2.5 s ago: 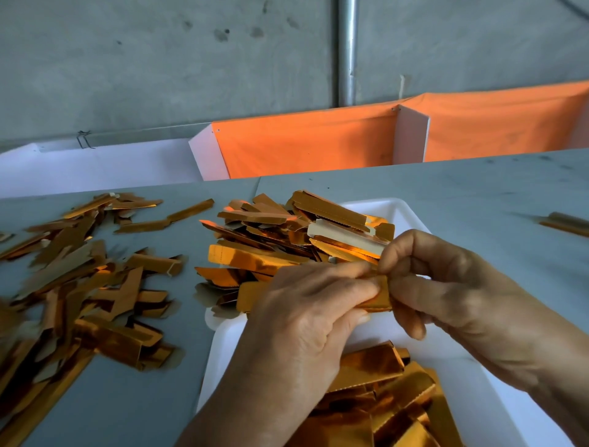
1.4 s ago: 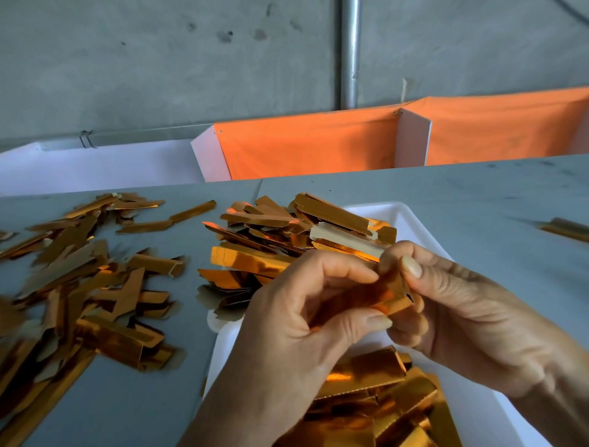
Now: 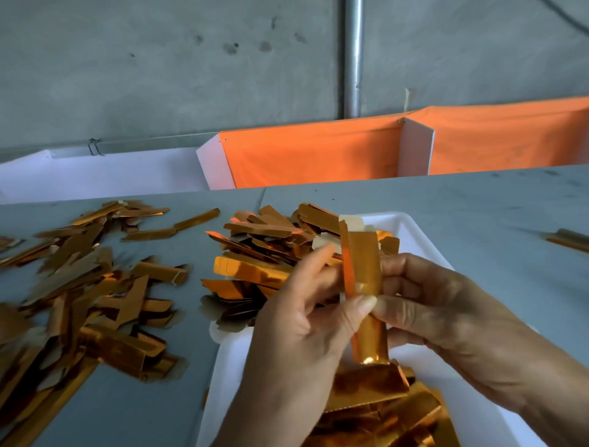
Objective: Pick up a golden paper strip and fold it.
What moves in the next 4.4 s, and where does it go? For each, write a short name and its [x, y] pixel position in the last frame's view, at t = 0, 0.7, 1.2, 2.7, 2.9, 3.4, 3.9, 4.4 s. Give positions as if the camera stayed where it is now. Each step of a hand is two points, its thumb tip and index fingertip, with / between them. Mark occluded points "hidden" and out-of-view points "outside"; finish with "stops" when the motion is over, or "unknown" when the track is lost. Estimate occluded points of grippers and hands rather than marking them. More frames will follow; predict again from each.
golden paper strip: [365, 293] [369, 282] [372, 288] [386, 300] [385, 298] [381, 317] [379, 319] [376, 295]
left hand: [392, 292]/[370, 233] [354, 295]/[368, 234] [376, 300]/[365, 230] [412, 320]/[399, 252] [403, 317]/[399, 259] [392, 312]/[404, 281] [426, 336]/[393, 262] [394, 307]/[394, 256]
right hand: [361, 314]/[354, 284] [368, 282]/[383, 255] [381, 293]/[379, 281] [385, 290]/[366, 309] [391, 302]/[362, 301] [390, 306]/[377, 280] [386, 303]/[379, 298] [418, 283]/[396, 274]

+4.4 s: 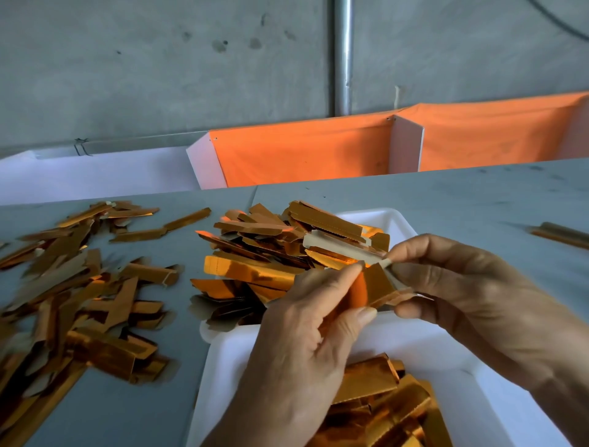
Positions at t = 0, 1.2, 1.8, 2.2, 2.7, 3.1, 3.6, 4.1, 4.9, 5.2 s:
golden paper strip: [364, 290] [362, 297] [363, 302] [365, 301] [369, 302] [370, 300] [367, 298] [349, 249] [351, 278] [342, 394]
left hand: [381, 302]/[381, 251] [377, 317]/[379, 247] [381, 317]/[389, 271] [374, 317]/[389, 265] [374, 318]/[384, 263] [374, 316]/[387, 266] [378, 316]/[387, 269] [330, 279]/[316, 226] [317, 265]/[324, 245] [310, 272]/[319, 281]
right hand: [405, 277]/[383, 269] [421, 281]/[385, 277] [406, 307]/[390, 286] [400, 294]/[391, 285] [399, 288]/[389, 287] [400, 287]/[383, 283] [377, 280]/[372, 292] [396, 270]/[390, 266] [398, 281]/[388, 285] [376, 343]/[369, 355]

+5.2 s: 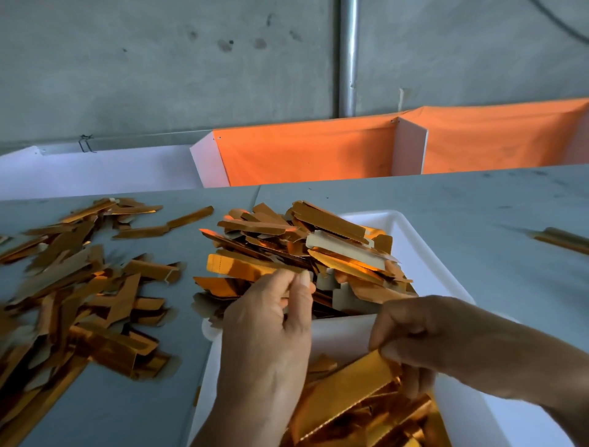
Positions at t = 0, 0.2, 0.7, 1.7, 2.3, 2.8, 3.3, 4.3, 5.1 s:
golden paper strip: [342, 394] [354, 380] [360, 431] stops
golden paper strip: [329, 221] [329, 221] [329, 221] [328, 223] [347, 207] [321, 275] [338, 297] [380, 248] [378, 284]
golden paper strip with pale tab: hidden hidden hidden [337, 218] [378, 208] [348, 260] [377, 249] [351, 251] [351, 251]
left hand: [313, 271]/[322, 281] [317, 285]/[326, 289] [322, 287]/[327, 285] [328, 296]/[336, 293] [327, 295]/[333, 293] [338, 286]/[328, 253] [304, 280]/[310, 265] [347, 297]/[358, 298] [391, 321]/[400, 297]
right hand: [377, 344]/[371, 356] [385, 350]/[377, 360] [359, 248]/[353, 237] [360, 250]/[358, 237] [357, 232]/[366, 230] [353, 282]/[340, 280] [375, 227]/[367, 242] [383, 254]/[370, 265] [370, 252]/[374, 284]

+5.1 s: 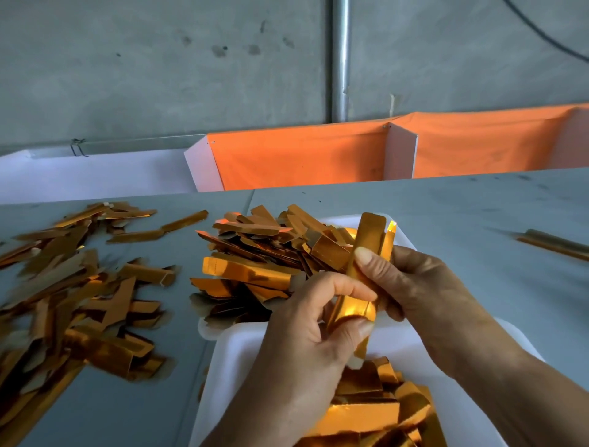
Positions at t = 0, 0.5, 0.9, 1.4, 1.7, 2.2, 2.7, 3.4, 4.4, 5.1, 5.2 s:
golden paper strip: [362, 281] [369, 309] [355, 300] [350, 302] [356, 288] [353, 291] [335, 290] [352, 296] [332, 270] [346, 267] [344, 268]
left hand: [376, 317]/[384, 294] [378, 324]/[394, 289] [341, 299]/[358, 293] [327, 285]/[340, 288] [370, 322]/[349, 262] [373, 314]/[363, 249] [368, 312]/[359, 262] [394, 321]/[366, 267] [365, 299]/[352, 262] [349, 304]/[372, 251] [350, 303]/[371, 249]
right hand: [357, 252]/[361, 282] [377, 234]/[377, 267] [371, 252]/[356, 242] [387, 264]/[391, 273] [388, 270]/[376, 280] [388, 284]/[371, 271] [389, 281]/[364, 274] [374, 279]/[360, 281] [373, 283]/[367, 268] [347, 293]/[353, 299] [347, 289]/[355, 297]

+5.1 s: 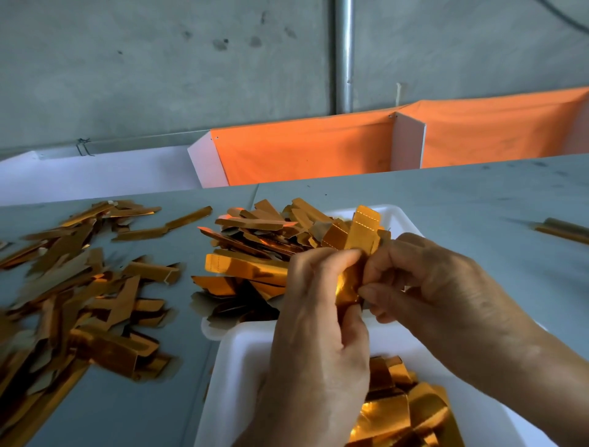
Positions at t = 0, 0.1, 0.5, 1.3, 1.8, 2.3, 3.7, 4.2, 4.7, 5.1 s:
golden paper strip: [355, 263] [353, 263] [352, 261] [357, 263] [370, 263] [364, 265] [344, 268] [335, 271] [345, 280] [362, 314]
left hand: [359, 302]/[384, 244] [361, 301]/[383, 242] [359, 305]/[378, 242] [361, 305]/[383, 248] [374, 313]/[388, 252] [370, 312]/[377, 248] [364, 287]/[305, 216] [358, 302]/[359, 228] [341, 278]/[354, 241] [366, 296]/[375, 279]
right hand: [357, 291]/[364, 297] [357, 286]/[366, 295] [349, 300]/[356, 287] [373, 256]/[368, 239] [382, 271]/[376, 243] [374, 267]/[387, 236] [352, 299]/[359, 300] [344, 299]/[350, 306] [358, 309]/[345, 288] [368, 292]/[346, 283]

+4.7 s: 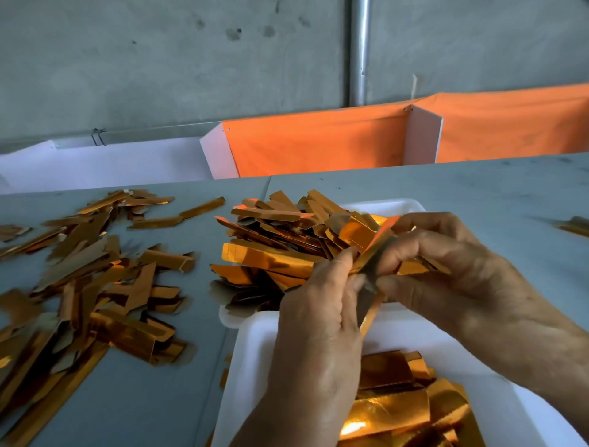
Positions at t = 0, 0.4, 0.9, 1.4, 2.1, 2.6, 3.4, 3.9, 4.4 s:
golden paper strip: [370, 272] [387, 306] [403, 340] [376, 269] [380, 259] [381, 269] [379, 283] [382, 292] [390, 300]
left hand: [365, 269]/[378, 233] [392, 288]/[399, 271] [397, 293]/[408, 280] [368, 265]/[385, 211] [376, 284]/[391, 220] [380, 286]/[385, 219] [391, 295]/[394, 239] [402, 302]/[390, 243] [402, 307]/[401, 263]
right hand: [387, 301]/[371, 279] [397, 284]/[371, 275] [393, 279]/[386, 276] [433, 246]/[402, 249] [405, 284]/[385, 278] [395, 286]/[379, 289] [382, 279]/[374, 282] [376, 279]/[376, 283] [419, 246]/[388, 236]

